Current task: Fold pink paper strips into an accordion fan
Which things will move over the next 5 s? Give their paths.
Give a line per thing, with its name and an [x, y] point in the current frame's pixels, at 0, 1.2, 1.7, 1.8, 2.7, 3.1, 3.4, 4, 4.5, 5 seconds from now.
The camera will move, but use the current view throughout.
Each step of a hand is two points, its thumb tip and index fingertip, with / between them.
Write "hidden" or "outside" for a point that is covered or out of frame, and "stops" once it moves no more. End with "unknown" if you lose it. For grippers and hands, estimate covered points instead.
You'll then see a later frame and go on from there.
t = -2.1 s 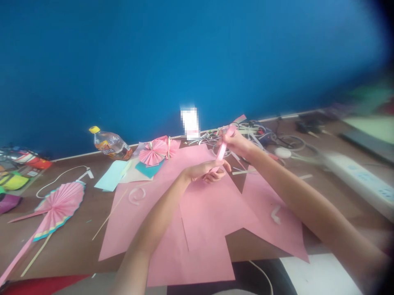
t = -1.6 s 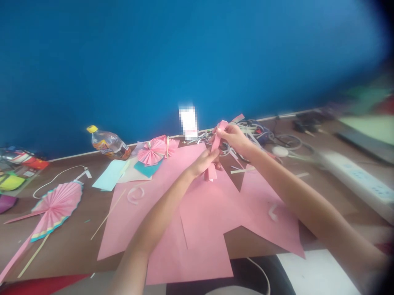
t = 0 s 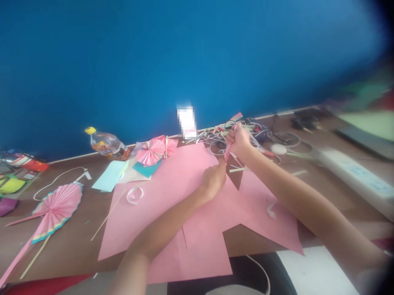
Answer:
pink accordion-folded paper: [227, 153] [211, 145] [209, 144] [207, 143] [202, 146] [202, 146] [203, 147] [204, 141] [209, 140] [213, 141]
left hand: [226, 167]/[225, 167] [219, 145]/[221, 146] [216, 144]/[220, 140] [212, 141]/[215, 138] [210, 142]/[215, 147] [208, 143]/[214, 157] [210, 145]/[215, 155] [212, 145]/[212, 145] [217, 149]/[216, 150] [218, 149]/[221, 153]
right hand: [241, 117]/[235, 129] [207, 136]/[200, 141] [207, 137]/[204, 144] [206, 137]/[205, 142] [204, 136]/[203, 141] [203, 138]/[199, 143] [203, 141]/[201, 142] [205, 136]/[203, 140] [210, 129]/[210, 132] [216, 125]/[217, 127]

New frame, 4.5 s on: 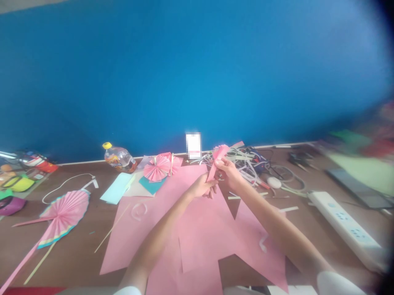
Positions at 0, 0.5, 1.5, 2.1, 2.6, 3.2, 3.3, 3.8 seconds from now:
pink accordion-folded paper: [214, 170] [218, 171] [216, 178] [212, 170] [215, 170] [215, 171] [216, 172] [214, 175]
left hand: [220, 180]/[219, 178] [221, 181]/[223, 181] [223, 193]/[226, 179] [218, 185]/[220, 178] [220, 188]/[223, 182] [216, 175]/[215, 184] stops

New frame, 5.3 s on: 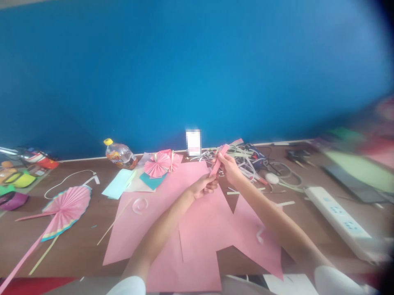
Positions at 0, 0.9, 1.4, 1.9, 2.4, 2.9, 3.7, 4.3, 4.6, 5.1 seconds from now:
pink accordion-folded paper: [216, 166] [219, 176] [206, 179] [191, 181] [196, 178] [193, 178] [193, 182] [196, 181] [194, 183] [187, 184]
left hand: [218, 175]/[216, 179] [209, 188]/[216, 173] [204, 188]/[204, 178] [191, 190]/[193, 192] [192, 174]/[189, 168] [190, 177]/[186, 169] [188, 175]/[189, 170] [197, 181]/[192, 171] [190, 176]/[189, 171] [181, 173]/[185, 173]
right hand: [220, 153]/[216, 157] [228, 158]/[226, 163] [210, 162]/[205, 157] [191, 174]/[192, 168] [193, 177]/[193, 167] [195, 173]/[194, 170] [195, 172]/[195, 170] [196, 174]/[196, 171] [197, 174]/[196, 171] [184, 178]/[188, 174]

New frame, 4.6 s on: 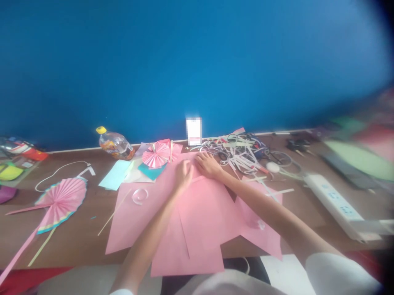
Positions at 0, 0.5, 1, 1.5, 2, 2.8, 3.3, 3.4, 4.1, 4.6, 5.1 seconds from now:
pink accordion-folded paper: [195, 172] [187, 174] [189, 174] [200, 173] [204, 176] [203, 167] [210, 160] [211, 158] stops
left hand: [190, 166]/[189, 161] [181, 163]/[185, 162] [182, 164]/[182, 159] [187, 169]/[190, 167] [195, 170]/[195, 165] [194, 161]/[198, 161] [198, 174]/[200, 166] [198, 174]/[201, 167] [200, 177]/[209, 165] [204, 174]/[206, 171] [209, 174]/[213, 162]
right hand: [197, 163]/[196, 161] [185, 167]/[188, 163] [185, 169]/[186, 159] [212, 160]/[212, 164] [217, 172]/[214, 167] [219, 158]/[217, 158] [225, 143]/[224, 144] [227, 142]/[226, 142] [226, 144]/[226, 138] [228, 138]/[225, 133] [225, 141]/[224, 133]

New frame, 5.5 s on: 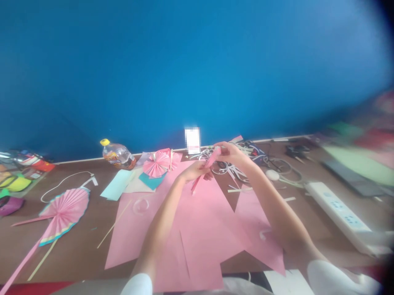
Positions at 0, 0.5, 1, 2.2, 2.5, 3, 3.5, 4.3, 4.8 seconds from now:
pink accordion-folded paper: [206, 169] [208, 171] [211, 167] [196, 165] [200, 167] [198, 164] stops
thin white ribbon strip: hidden hidden hidden hidden hidden hidden [211, 155] [212, 167] [212, 163]
left hand: [213, 168]/[213, 169] [213, 174]/[215, 172] [217, 168]/[219, 161] [202, 159]/[202, 163] [205, 161]/[206, 165] [204, 160]/[204, 163] stops
right hand: [216, 157]/[214, 147] [217, 153]/[216, 143] [210, 158]/[212, 143] [239, 148]/[234, 146] [233, 154]/[228, 152] [233, 149]/[231, 149] [217, 160]/[216, 160] [215, 157]/[214, 159] [222, 146]/[224, 152]

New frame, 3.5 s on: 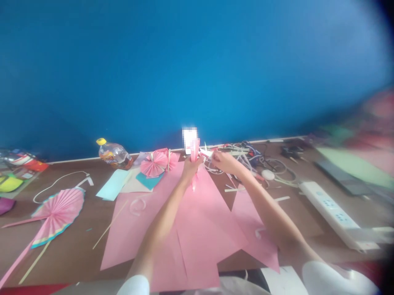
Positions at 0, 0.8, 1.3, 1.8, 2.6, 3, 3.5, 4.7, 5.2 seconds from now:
pink accordion-folded paper: [195, 162] [197, 163] [195, 162] [201, 162] [204, 163] [197, 163] [191, 162] [202, 164] [204, 164]
thin white ribbon strip: [208, 156] [210, 167] [209, 164] [210, 169] [212, 169] [215, 160] [209, 169] [218, 157] [216, 160]
left hand: [204, 157]/[203, 159] [206, 159]/[204, 164] [204, 159]/[204, 161] [211, 160]/[211, 162] [216, 164]/[215, 161] [206, 162]/[206, 166] [201, 156]/[201, 160] [207, 162]/[207, 161] [209, 162]/[211, 165]
right hand: [214, 160]/[213, 160] [213, 158]/[211, 159] [220, 146]/[221, 153] [215, 149]/[216, 154] [212, 152]/[212, 154] [222, 145]/[223, 147] [211, 163]/[213, 166] [216, 145]/[216, 149] [213, 147]/[214, 152]

